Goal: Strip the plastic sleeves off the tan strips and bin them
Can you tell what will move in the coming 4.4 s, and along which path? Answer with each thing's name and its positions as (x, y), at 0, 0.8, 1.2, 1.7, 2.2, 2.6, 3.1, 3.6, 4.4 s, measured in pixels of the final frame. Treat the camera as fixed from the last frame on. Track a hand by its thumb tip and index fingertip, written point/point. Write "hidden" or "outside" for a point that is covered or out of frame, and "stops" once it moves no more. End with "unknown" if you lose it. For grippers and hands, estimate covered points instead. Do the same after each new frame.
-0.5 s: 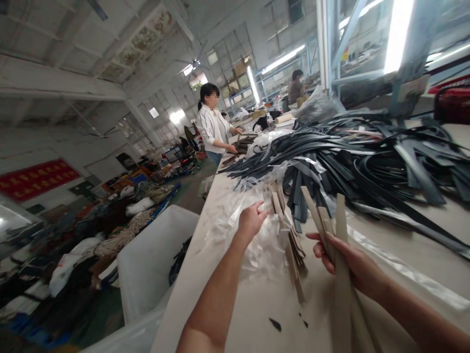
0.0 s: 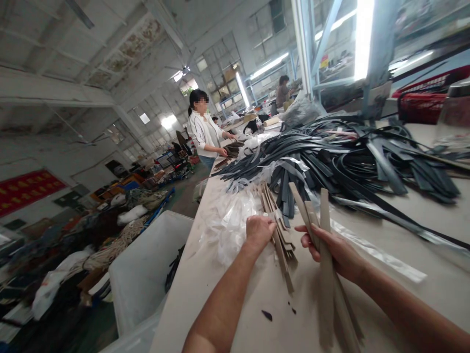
small bunch of tan strips: (325, 253) (321, 293) (305, 302) (303, 293) (341, 326) outside outside outside outside
tan strip: hidden hidden hidden hidden (300, 282) (311, 310) (314, 318) (314, 312) (312, 310)
clear plastic sleeve: (275, 218) (282, 266) (269, 273) (274, 288) (259, 281) (271, 272) (277, 279) (276, 273) (273, 271)
left hand: (276, 223)/(277, 225) (264, 246)/(279, 251) (254, 250)/(264, 245) (285, 301)/(292, 304) (250, 270)/(252, 272) (261, 266)/(266, 268) (268, 266)/(266, 267) (267, 263)/(268, 267) (263, 266)/(266, 271)
right hand: (309, 224)/(298, 229) (280, 264)/(276, 257) (268, 277)/(281, 281) (265, 275)/(275, 281) (312, 305)/(308, 322) outside outside outside outside

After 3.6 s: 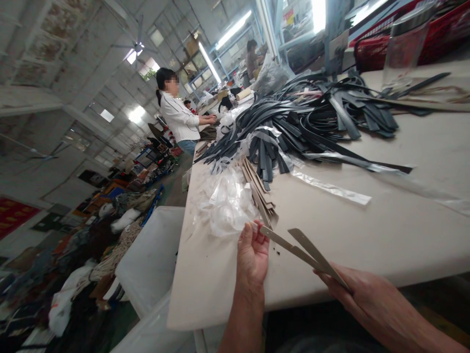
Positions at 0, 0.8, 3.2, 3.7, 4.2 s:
small bunch of tan strips: (328, 270) (325, 267) hidden hidden (287, 247)
tan strip: (290, 247) (289, 246) hidden hidden (255, 234)
clear plastic sleeve: (258, 227) (256, 226) hidden hidden (266, 245)

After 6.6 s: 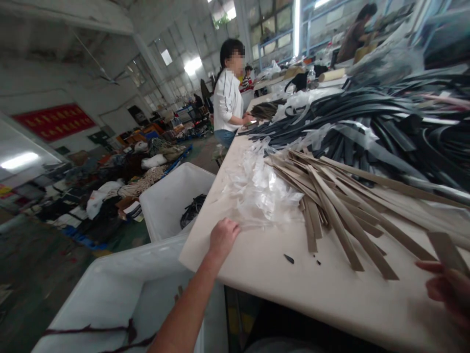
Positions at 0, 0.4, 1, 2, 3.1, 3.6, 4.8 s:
small bunch of tan strips: hidden (381, 274) (336, 262) (344, 294) (336, 291) (333, 292) hidden
tan strip: hidden hidden (308, 236) (321, 273) (301, 257) (298, 258) hidden
clear plastic sleeve: (248, 225) (267, 223) (314, 276) (297, 246) (307, 262) (301, 260) hidden
left hand: (240, 231)/(241, 230) (261, 236)/(263, 248) (325, 296)/(329, 297) (297, 241)/(294, 242) (291, 244)/(294, 239) (285, 238)/(285, 233) (167, 268)/(164, 270)

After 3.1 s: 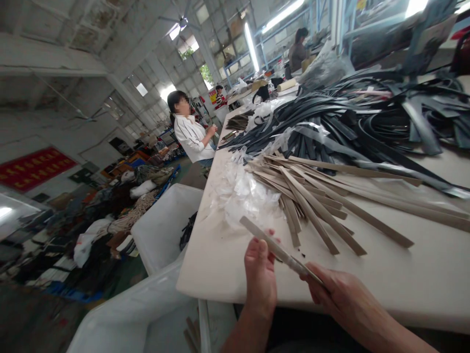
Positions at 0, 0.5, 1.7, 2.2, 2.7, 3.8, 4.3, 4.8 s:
small bunch of tan strips: (316, 278) (313, 281) hidden hidden (381, 245) (301, 255) (308, 249) (310, 276)
clear plastic sleeve: hidden hidden hidden hidden (252, 227) (266, 262) (285, 269) (268, 251)
left hand: (268, 244)/(272, 239) (261, 240)/(263, 235) (164, 302)/(161, 304) (238, 242)/(238, 237) (242, 226)/(243, 228) (244, 278)/(251, 274) (282, 295)/(275, 290) (255, 251)/(256, 253)

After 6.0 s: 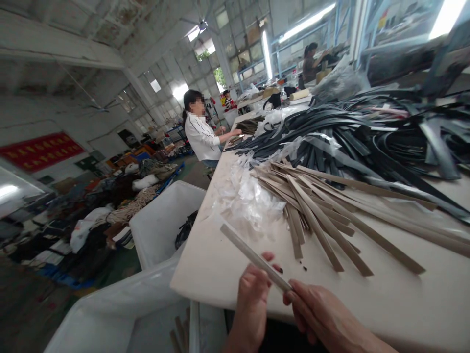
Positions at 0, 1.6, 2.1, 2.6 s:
small bunch of tan strips: (275, 277) (254, 277) (120, 289) hidden
clear plastic sleeve: (257, 260) (252, 276) (122, 296) hidden
large bunch of tan strips: hidden hidden (316, 210) (359, 207)
left hand: (260, 267)/(264, 256) (240, 273)/(257, 273) (129, 281)/(132, 283) (189, 264)/(185, 255)
right hand: (285, 287)/(283, 309) (281, 298)/(277, 286) (312, 243)/(308, 239) (353, 207)/(358, 202)

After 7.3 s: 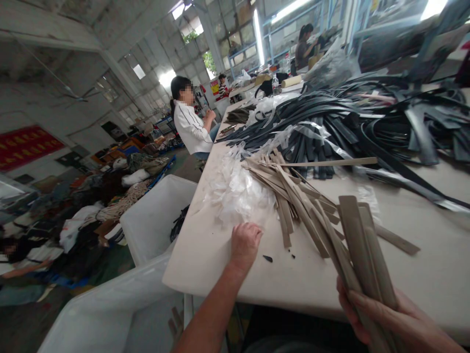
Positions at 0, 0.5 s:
large bunch of tan strips: (367, 279) (307, 269)
clear plastic sleeve: (251, 222) (271, 258)
left hand: (263, 236)/(263, 236) (270, 270)/(277, 266)
right hand: (349, 285)/(338, 297) (276, 252)/(281, 256)

